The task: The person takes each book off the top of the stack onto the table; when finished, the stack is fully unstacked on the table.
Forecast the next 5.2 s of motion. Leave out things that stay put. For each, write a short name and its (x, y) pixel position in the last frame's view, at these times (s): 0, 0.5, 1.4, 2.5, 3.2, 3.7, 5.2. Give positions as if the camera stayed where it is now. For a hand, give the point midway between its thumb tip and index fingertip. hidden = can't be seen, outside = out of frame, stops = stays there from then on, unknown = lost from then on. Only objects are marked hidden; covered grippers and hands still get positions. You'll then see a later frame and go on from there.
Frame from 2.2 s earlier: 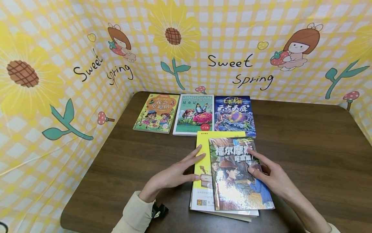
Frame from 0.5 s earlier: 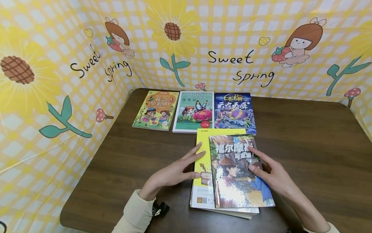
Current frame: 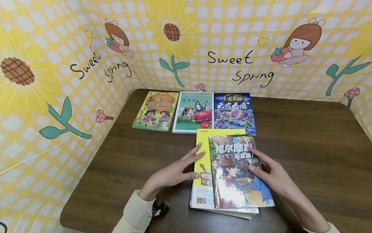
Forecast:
Sherlock Holmes cartoon book: (239, 170) (240, 170) (273, 159) (283, 118) (277, 118) stops
yellow folk tales book: (203, 167) (203, 167) (203, 167) (203, 167) (203, 167) (203, 167) (232, 168)
right hand: (240, 155) (241, 155) (274, 142) (286, 108) (278, 112) (241, 149) (241, 156)

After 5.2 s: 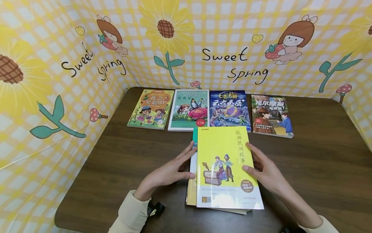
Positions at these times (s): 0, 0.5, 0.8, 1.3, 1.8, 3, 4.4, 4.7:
yellow folk tales book: (227, 166) (231, 167) (235, 169) (242, 170) (266, 170) (329, 148) (320, 123) (319, 123)
right hand: (236, 153) (240, 155) (243, 157) (250, 157) (274, 155) (338, 138) (331, 118) unknown

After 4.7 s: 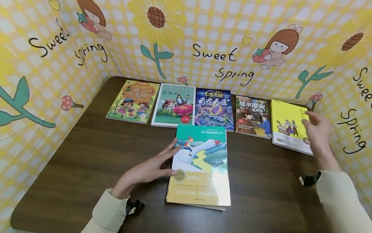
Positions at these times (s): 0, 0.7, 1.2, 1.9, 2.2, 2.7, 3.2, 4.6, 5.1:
teal and gold book: (200, 164) (200, 164) (204, 166) (212, 168) (217, 170) (223, 170) (230, 170) (292, 188) (304, 183)

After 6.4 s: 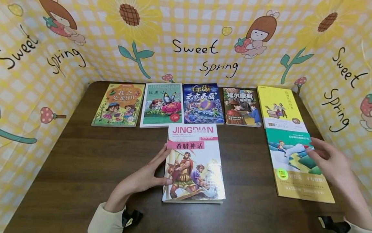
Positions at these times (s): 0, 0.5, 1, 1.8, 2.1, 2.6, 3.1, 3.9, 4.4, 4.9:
pink and white Greek myths book: (194, 161) (194, 161) (194, 161) (198, 161) (201, 161) (209, 165) (221, 167) (251, 166) (252, 162) (249, 161)
right hand: (299, 143) (239, 141) (206, 150) (208, 151) (211, 152) (218, 154) (230, 155) (257, 155) (259, 152) (255, 155)

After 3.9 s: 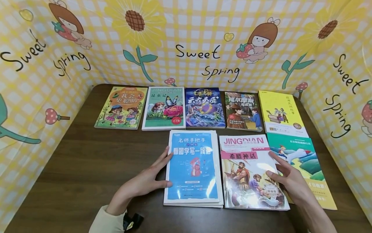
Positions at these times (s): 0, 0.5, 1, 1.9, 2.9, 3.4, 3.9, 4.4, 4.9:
light blue writing workbook: (192, 166) (192, 166) (192, 166) (192, 166) (192, 166) (189, 165) (186, 165) (155, 161) (130, 168)
right hand: (258, 159) (260, 155) (257, 159) (217, 161) (200, 166) (197, 167) (195, 168) (196, 172) (196, 173)

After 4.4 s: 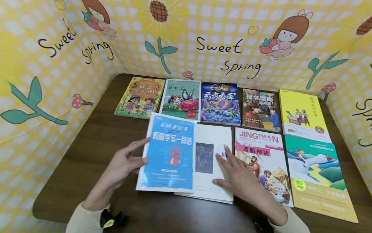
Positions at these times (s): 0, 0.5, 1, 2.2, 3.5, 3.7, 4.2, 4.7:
light blue writing workbook: (169, 151) (146, 156) (153, 157) stops
white magazine with dark picture: (209, 161) (209, 161) (209, 161) (209, 161) (209, 161) (209, 161) (206, 161) (183, 153)
left hand: (146, 148) (124, 148) (131, 149) (138, 154) (179, 165) (180, 163) (181, 156) (158, 152)
right hand: (207, 166) (208, 167) (207, 167) (208, 167) (214, 171) stops

